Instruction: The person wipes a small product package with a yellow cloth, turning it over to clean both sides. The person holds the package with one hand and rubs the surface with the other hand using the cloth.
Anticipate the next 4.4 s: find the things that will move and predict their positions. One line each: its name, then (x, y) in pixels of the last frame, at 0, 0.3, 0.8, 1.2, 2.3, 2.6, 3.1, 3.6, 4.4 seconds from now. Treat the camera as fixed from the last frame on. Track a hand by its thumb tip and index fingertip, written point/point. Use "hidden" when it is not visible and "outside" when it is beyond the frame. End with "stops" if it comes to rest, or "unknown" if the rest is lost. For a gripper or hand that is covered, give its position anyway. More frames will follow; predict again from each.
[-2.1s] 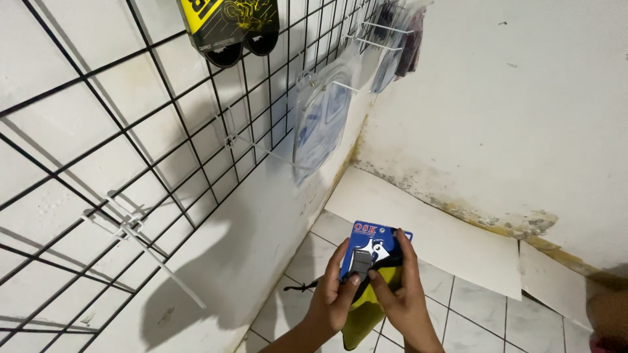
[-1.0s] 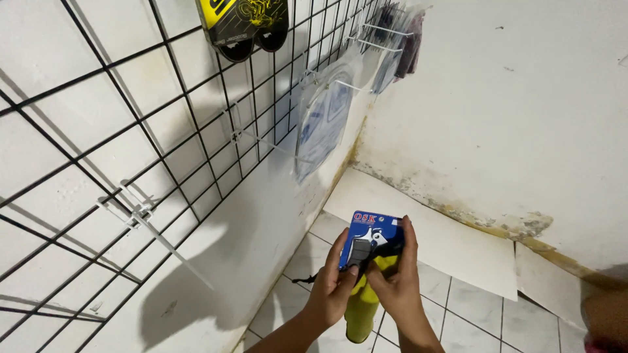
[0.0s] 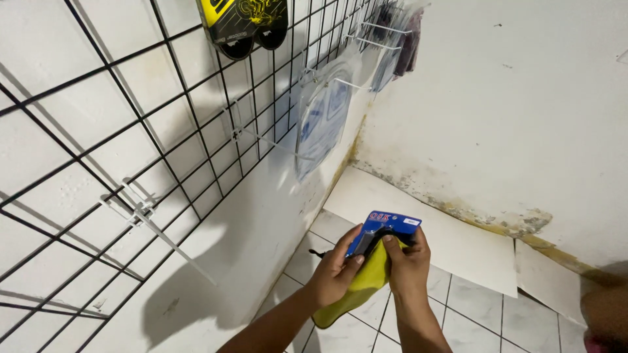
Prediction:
blue brake pad package: (383, 237) (376, 223) (386, 209) (392, 209) (378, 224) (379, 228) (377, 228) (376, 229) (367, 230)
yellow cloth with black edging: (363, 279) (366, 271) (366, 270) (370, 271) (365, 286) (365, 276) (366, 290) (363, 289) (362, 295)
left hand: (360, 260)/(361, 226) (356, 245)/(356, 206) (366, 243)/(365, 205) (365, 234)/(369, 206) (331, 247)/(345, 215) (345, 257)/(354, 223) (349, 267)/(352, 227) (340, 271)/(352, 228) (348, 259)/(341, 222)
right hand: (388, 238)/(393, 228) (380, 244)/(390, 216) (407, 220)/(404, 205) (373, 242)/(428, 211) (371, 254)/(392, 224) (361, 261)/(398, 219) (359, 264)/(397, 218) (359, 265)/(395, 219) (378, 264)/(389, 229)

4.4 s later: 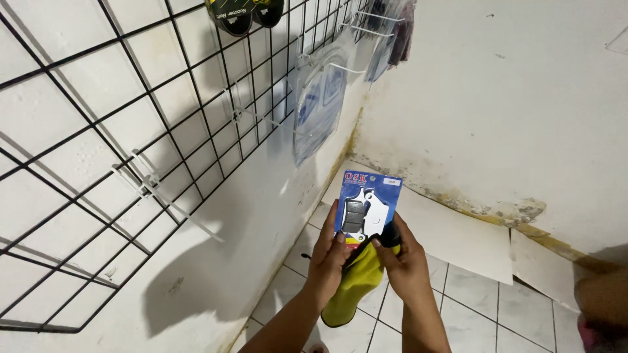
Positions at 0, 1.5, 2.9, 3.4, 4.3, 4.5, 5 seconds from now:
blue brake pad package: (365, 212) (375, 221) (366, 228) stops
left hand: (346, 239)/(340, 204) (355, 244)/(350, 210) (349, 245)/(336, 206) (353, 250)/(326, 213) (355, 252)/(328, 212) (347, 247)/(328, 205) (354, 252)/(334, 214)
right hand: (376, 245)/(386, 211) (396, 232)/(397, 211) (388, 242)/(400, 218) (386, 243)/(393, 220) (378, 251)/(393, 223) (374, 257)/(411, 222) (376, 249)/(393, 225)

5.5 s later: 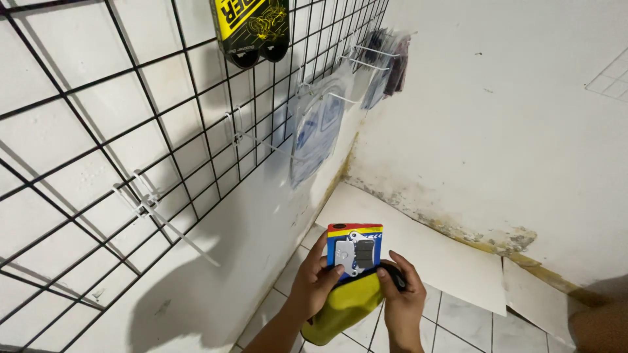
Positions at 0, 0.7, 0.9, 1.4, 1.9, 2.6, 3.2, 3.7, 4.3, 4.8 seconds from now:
blue brake pad package: (354, 253) (333, 238) (339, 243) (338, 241) (346, 250) (355, 264) (362, 271) (365, 274) (355, 276) (349, 277)
yellow cloth with black edging: (351, 301) (386, 296) (361, 292) (345, 289) (350, 295) (356, 312) (365, 299) (369, 303) (370, 281) (366, 283)
left hand: (339, 272)/(328, 232) (328, 258)/(319, 232) (335, 263)/(324, 233) (333, 266)/(325, 239) (342, 277)/(332, 246) (340, 278)/(330, 240) (347, 282)/(339, 243) (351, 287)/(342, 250) (351, 292)/(347, 255) (351, 293)/(345, 256)
right hand: (381, 273)/(391, 253) (420, 274)/(417, 264) (395, 281)/(391, 264) (338, 302)/(357, 264) (344, 301)/(363, 265) (359, 304)/(376, 267) (365, 294)/(383, 257) (371, 302)/(386, 264) (369, 292)/(368, 262) (363, 290)/(362, 259)

